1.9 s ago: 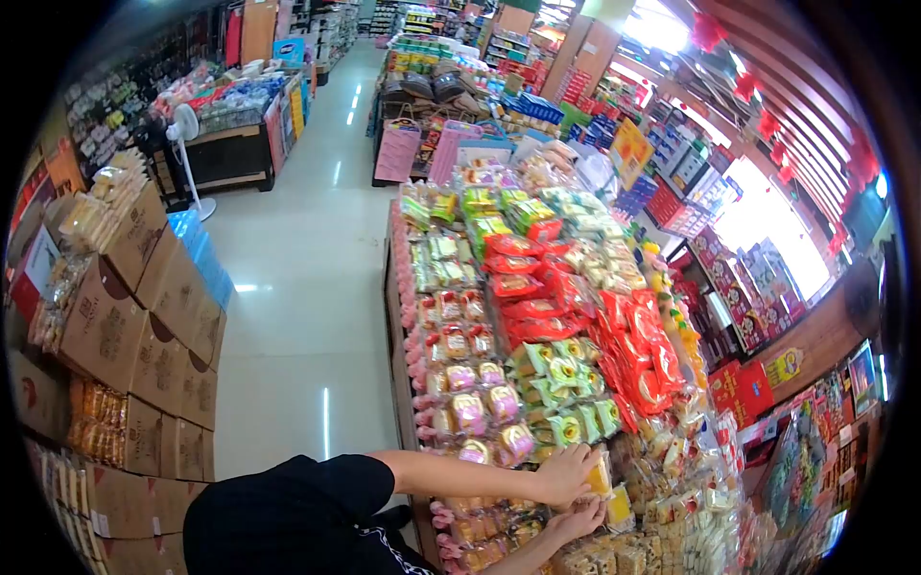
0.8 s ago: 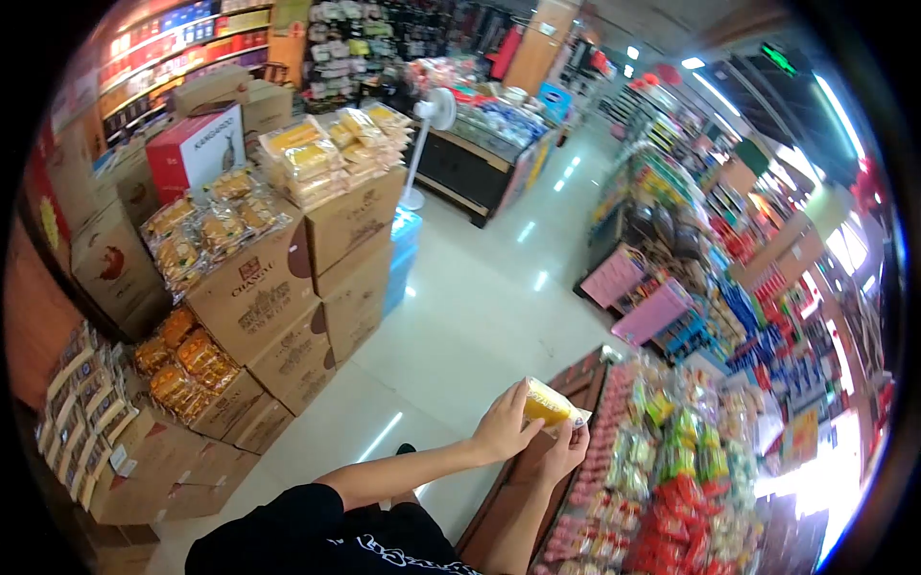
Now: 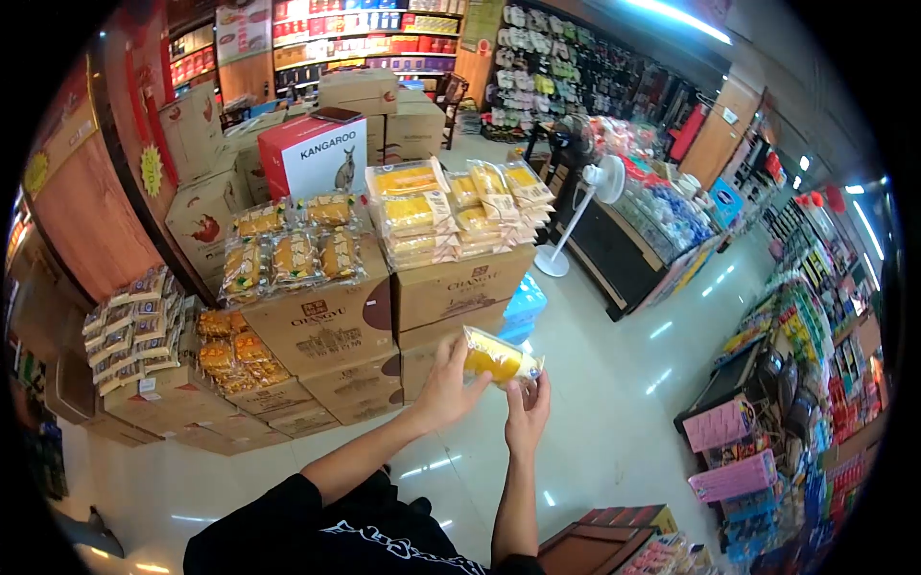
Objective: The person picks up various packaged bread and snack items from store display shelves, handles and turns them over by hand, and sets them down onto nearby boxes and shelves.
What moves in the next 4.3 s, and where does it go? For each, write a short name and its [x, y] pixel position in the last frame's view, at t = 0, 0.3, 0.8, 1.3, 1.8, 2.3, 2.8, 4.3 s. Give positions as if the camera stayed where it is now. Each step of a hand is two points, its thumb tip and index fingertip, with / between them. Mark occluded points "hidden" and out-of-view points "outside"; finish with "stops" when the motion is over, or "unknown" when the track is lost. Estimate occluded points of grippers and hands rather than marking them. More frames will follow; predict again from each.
yellow bread slice in clear wrapper: [499, 359] [461, 261] [416, 196] [409, 198] [409, 204] stops
left hand: [487, 375]/[467, 331] [432, 268]/[414, 242] [390, 192]/[376, 172] [395, 194]/[383, 176] [397, 202]/[380, 181] [409, 206]/[389, 180] [486, 473]/[508, 447] unknown
right hand: [512, 385]/[537, 365] [474, 273]/[501, 245] [434, 187]/[441, 169] [423, 190]/[431, 172] [425, 194]/[438, 173] [523, 295]/[551, 283] outside unknown

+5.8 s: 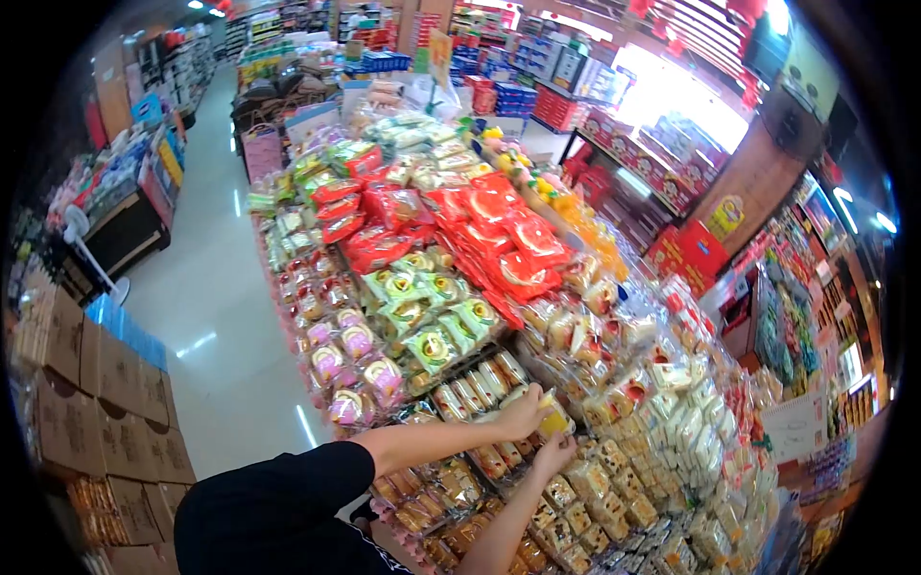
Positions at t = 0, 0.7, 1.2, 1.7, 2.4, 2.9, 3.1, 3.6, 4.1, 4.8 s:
yellow bread slice in clear wrapper: [551, 417] [283, 389] [126, 362] [82, 343] [65, 290] [39, 301] [28, 313] hidden hidden hidden
left hand: [551, 411]/[537, 398] [252, 361]/[261, 365] [109, 353]/[123, 361] [69, 348]/[77, 356] [50, 306]/[57, 315] [33, 319]/[38, 326] [24, 332]/[27, 338] unknown
right hand: [560, 431]/[572, 436] [319, 378]/[335, 382] [136, 342]/[154, 338] [90, 322]/[103, 314] [74, 272]/[80, 269] [42, 282]/[47, 279] [31, 296]/[33, 292] unknown

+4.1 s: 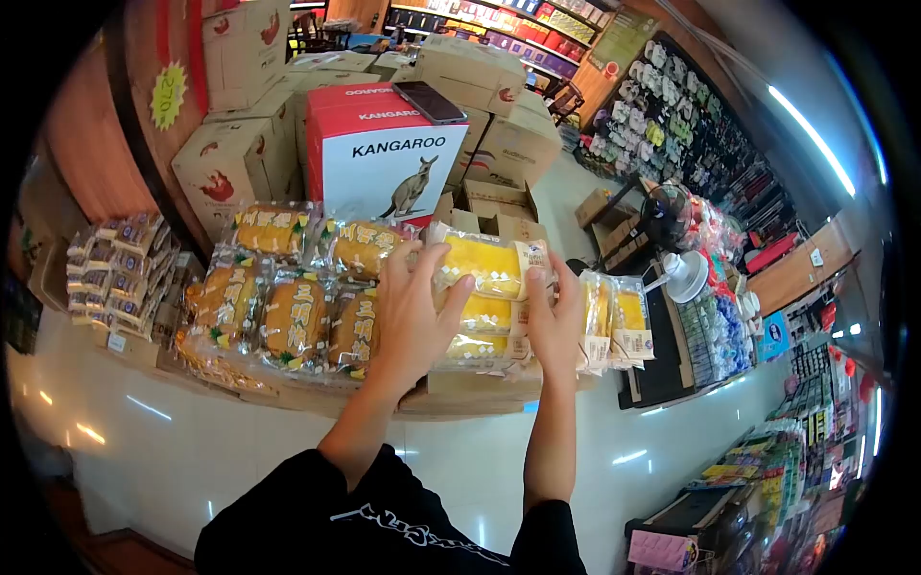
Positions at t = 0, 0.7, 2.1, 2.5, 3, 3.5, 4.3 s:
yellow bread slice in clear wrapper: [488, 310] [488, 310] [456, 446] [457, 451] [392, 465] [374, 469] [445, 511]
yellow bread slice in clear wrapper: [486, 266] [420, 443] stops
yellow bread slice in clear wrapper: [482, 345] [482, 345] [410, 438] [414, 439] [397, 533] [384, 524] hidden
left hand: [465, 283]/[442, 249] [539, 461]/[545, 429] [451, 398]/[494, 404] [465, 409]/[498, 412] [427, 442]/[433, 449] [422, 457]/[403, 473] [510, 481]/[503, 467]
right hand: [535, 274]/[554, 258] [575, 528]/[600, 527] outside outside [414, 539]/[413, 510] [397, 518]/[395, 493] [462, 522]/[441, 494]

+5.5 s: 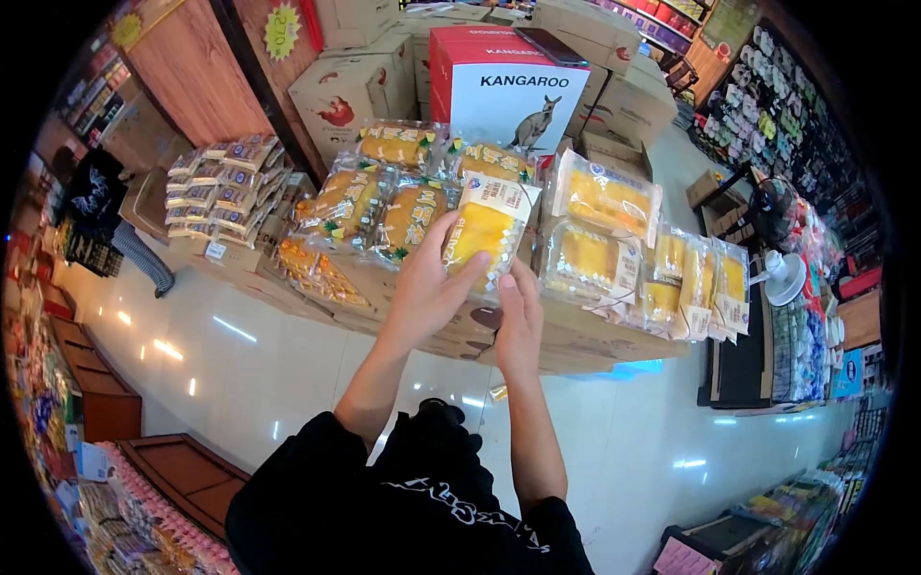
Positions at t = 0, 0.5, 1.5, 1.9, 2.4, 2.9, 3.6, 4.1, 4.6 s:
yellow bread slice in clear wrapper: [498, 392] [498, 392] [498, 392] [498, 392] [498, 392] [498, 396] [483, 409] [479, 421] [446, 415]
left hand: [484, 256]/[459, 216] [475, 254]/[455, 215] [534, 406]/[529, 393] [489, 417]/[478, 415] [488, 408]/[481, 410] [495, 402]/[492, 397] [479, 419]/[470, 419] [468, 440]/[451, 431] [423, 444]/[411, 437]
right hand: [503, 280]/[514, 253] [488, 261]/[504, 238] [523, 436]/[523, 416] [521, 426]/[526, 414] [510, 397]/[520, 393] [504, 394]/[508, 391] [493, 408]/[498, 402] [493, 425]/[497, 413] [469, 410]/[473, 389]

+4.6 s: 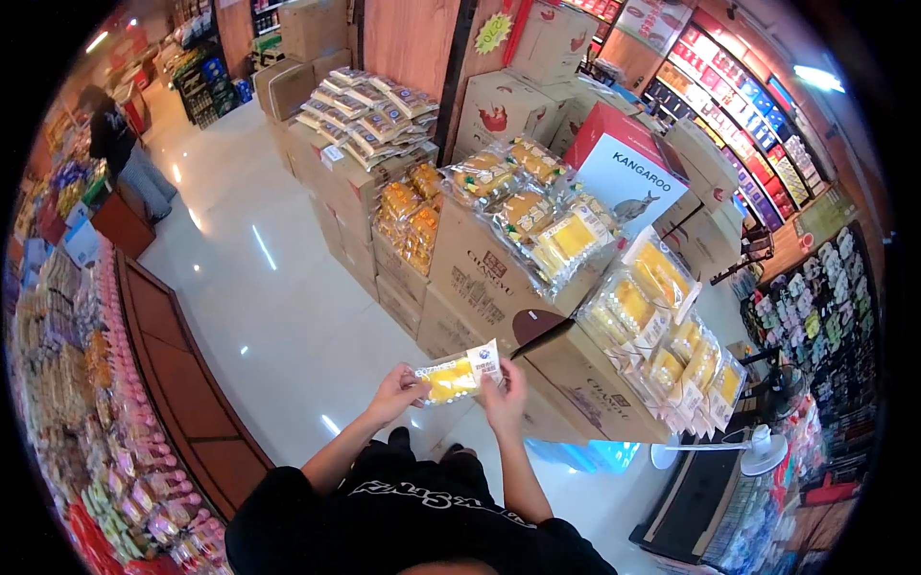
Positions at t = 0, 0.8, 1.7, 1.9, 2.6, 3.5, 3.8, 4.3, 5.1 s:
yellow bread slice in clear wrapper: [458, 377] [580, 230] [577, 238] stops
left hand: [427, 386]/[418, 377] [561, 235]/[547, 218] [509, 224]/[515, 210] [486, 240]/[496, 234] [283, 426]/[288, 433] [145, 437]/[152, 450] [150, 491]/[156, 496] [137, 527]/[142, 527] [107, 476]/[117, 485]
right hand: [485, 376]/[497, 361] [575, 288]/[599, 262] [579, 286]/[604, 292] [542, 334]/[565, 346] [266, 425]/[275, 452] [158, 417]/[148, 434] [141, 447]/[129, 456] [114, 466]/[100, 457] [117, 478]/[112, 479]

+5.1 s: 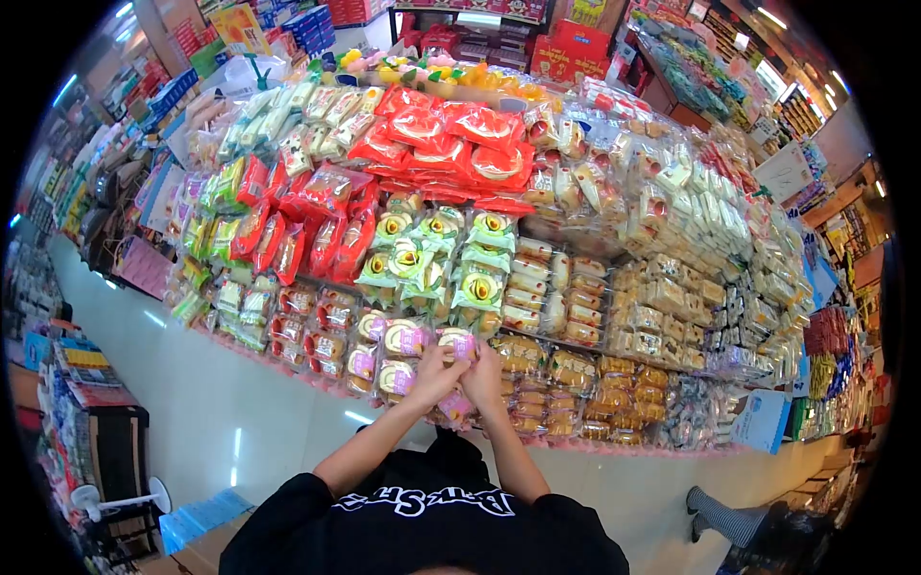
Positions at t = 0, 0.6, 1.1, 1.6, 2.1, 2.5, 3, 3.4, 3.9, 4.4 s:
small round cake in pink wrapper: [456, 346] [356, 385] [180, 468] [147, 468] [123, 468] [107, 484] [117, 516] [115, 523] [115, 530] [126, 549]
left hand: [466, 361]/[454, 351] [347, 420]/[324, 392] [187, 485]/[168, 480] [149, 474]/[143, 484] [117, 470]/[119, 477] [105, 483]/[108, 491] outside outside stops
right hand: [460, 362]/[476, 339] [371, 391]/[381, 369] [183, 470]/[175, 456] [148, 465]/[142, 457] [123, 465]/[120, 459] [110, 491]/[105, 484] [116, 517]/[114, 518] [112, 522]/[114, 527] [113, 527]/[115, 533] [123, 547]/[127, 554]

